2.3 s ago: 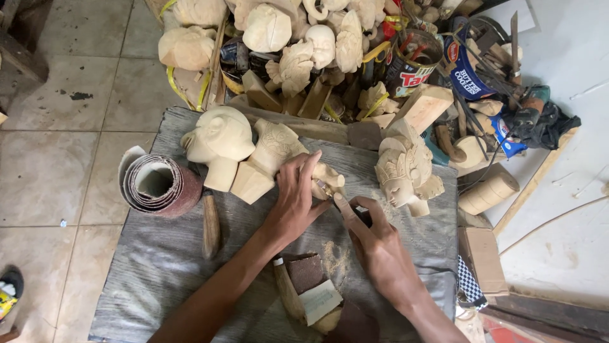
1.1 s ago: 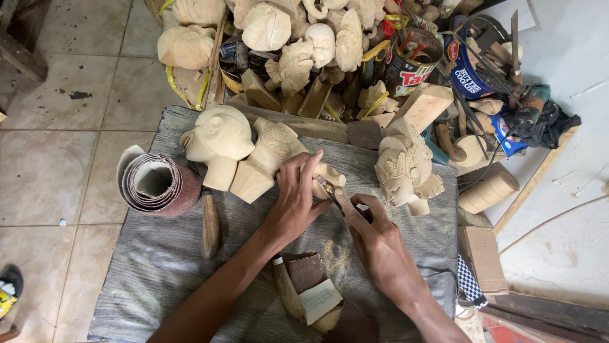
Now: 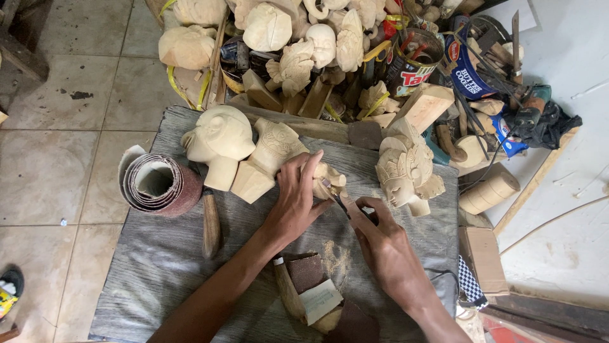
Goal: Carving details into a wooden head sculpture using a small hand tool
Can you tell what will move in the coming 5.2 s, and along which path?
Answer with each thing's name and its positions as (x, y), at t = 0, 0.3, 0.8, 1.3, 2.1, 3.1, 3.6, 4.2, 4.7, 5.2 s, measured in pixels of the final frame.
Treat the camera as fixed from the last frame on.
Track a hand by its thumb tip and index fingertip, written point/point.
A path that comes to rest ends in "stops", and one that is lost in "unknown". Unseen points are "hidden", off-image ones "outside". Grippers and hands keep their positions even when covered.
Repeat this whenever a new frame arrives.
black rotary carving tool: (360, 212) (359, 211) (360, 212) (363, 215) (373, 204) (369, 210) (375, 206) stops
right hand: (357, 229)/(343, 205) (360, 229)/(342, 205) (357, 229)/(344, 216) (365, 233)/(344, 204) (366, 211)/(350, 198) (370, 217)/(346, 196) (372, 215)/(351, 197) (370, 207)/(350, 195) (368, 206)/(350, 193) (361, 211)/(355, 197)

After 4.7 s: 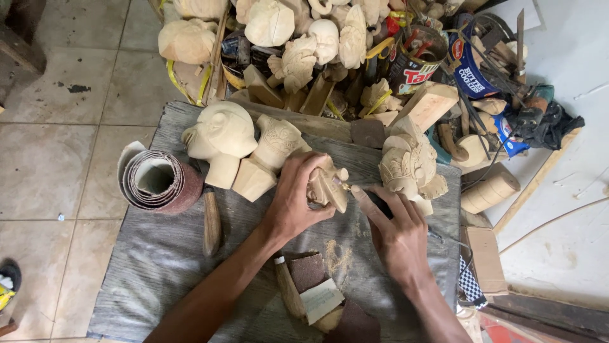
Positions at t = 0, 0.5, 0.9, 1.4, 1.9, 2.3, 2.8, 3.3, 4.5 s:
black rotary carving tool: (377, 200) (378, 203) (377, 204) (377, 205) (383, 212) (382, 215) (383, 216) (384, 212) (382, 217)
left hand: (331, 201)/(327, 156) (338, 203)/(325, 156) (330, 203)/(326, 158) (328, 201)/(330, 159) (336, 204)/(322, 155) (339, 210)/(326, 158) (340, 209)/(336, 162) stops
right hand: (373, 205)/(355, 192) (365, 210)/(360, 195) (364, 212)/(360, 195) (367, 214)/(363, 197) (374, 220)/(365, 195) (373, 222)/(362, 199) (378, 226)/(362, 203) (378, 225)/(361, 203) (383, 232)/(354, 209)

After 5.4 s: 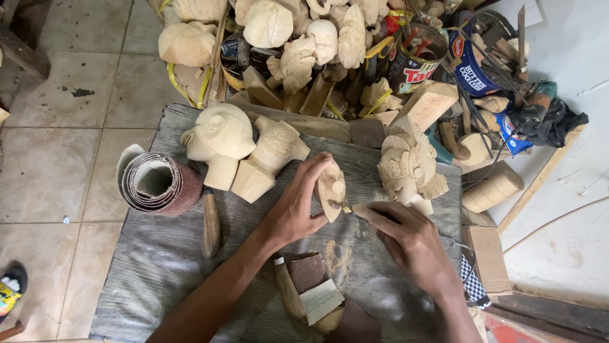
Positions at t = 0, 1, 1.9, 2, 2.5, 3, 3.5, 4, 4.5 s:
small carved wooden head: (330, 189) (333, 199) (334, 196) (335, 197) (338, 196) (339, 202) stops
black rotary carving tool: (381, 218) (391, 210) (381, 206) (380, 206) (387, 208) (395, 204) (388, 209) stops
left hand: (340, 213)/(328, 159) (335, 220)/(340, 174) (336, 220)/(339, 169) (339, 220)/(330, 162) (334, 213)/(334, 167) (336, 220)/(342, 172) (334, 230)/(346, 175) stops
right hand: (375, 230)/(358, 206) (381, 222)/(366, 197) (384, 216)/(377, 192) (380, 217)/(376, 191) (380, 216)/(370, 194) (387, 212)/(373, 198) (380, 218)/(364, 207) (381, 217)/(363, 206) (384, 220)/(370, 209)

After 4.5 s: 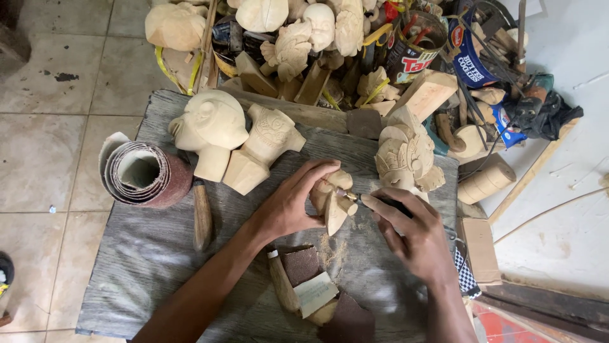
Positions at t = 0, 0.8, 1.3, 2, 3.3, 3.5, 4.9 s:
black rotary carving tool: (388, 204) (389, 195) (385, 196) (385, 195) (384, 195) (384, 194) (387, 190)
left hand: (332, 220)/(340, 167) (330, 209)/(333, 157) (330, 209)/(338, 161) (327, 211)/(337, 161) (331, 218)/(342, 164) (332, 218)/(343, 163) (321, 213)/(334, 160)
right hand: (382, 214)/(367, 203) (381, 203)/(367, 191) (378, 200)/(363, 193) stops

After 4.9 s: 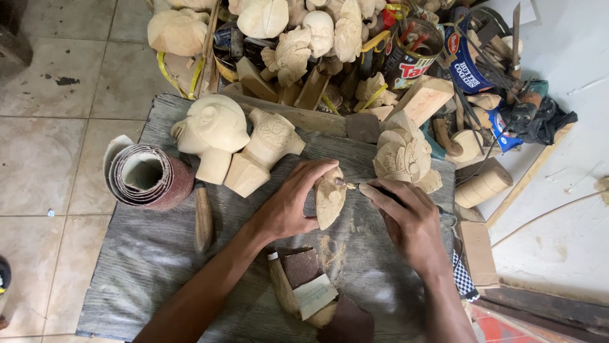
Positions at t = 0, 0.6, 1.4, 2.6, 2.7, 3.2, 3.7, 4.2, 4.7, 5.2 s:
left hand: (320, 216)/(333, 164) (329, 213)/(334, 164) (325, 210)/(337, 169) (328, 208)/(337, 164) (328, 213)/(336, 165) (332, 217)/(337, 171) (330, 218)/(338, 167) (331, 205)/(330, 167) (335, 204)/(329, 174) (336, 204)/(322, 175)

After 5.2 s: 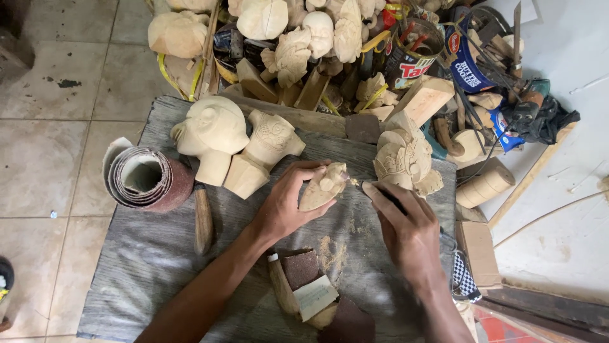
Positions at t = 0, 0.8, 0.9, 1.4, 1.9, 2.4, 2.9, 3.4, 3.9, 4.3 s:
left hand: (335, 204)/(320, 175) (338, 207)/(326, 179) (338, 206)/(328, 178) (338, 212)/(327, 177) (339, 210)/(330, 176) (338, 211)/(326, 178) (330, 197)/(321, 166) (322, 191)/(318, 165) (325, 194)/(322, 168) (329, 200)/(324, 166)
right hand: (376, 201)/(369, 186) (379, 201)/(364, 189) (380, 198)/(368, 187) (379, 201)/(370, 185) (375, 204)/(365, 187) (375, 211)/(364, 191) (371, 201)/(360, 187) (370, 202)/(359, 187) (370, 201)/(359, 188) (370, 210)/(358, 192)

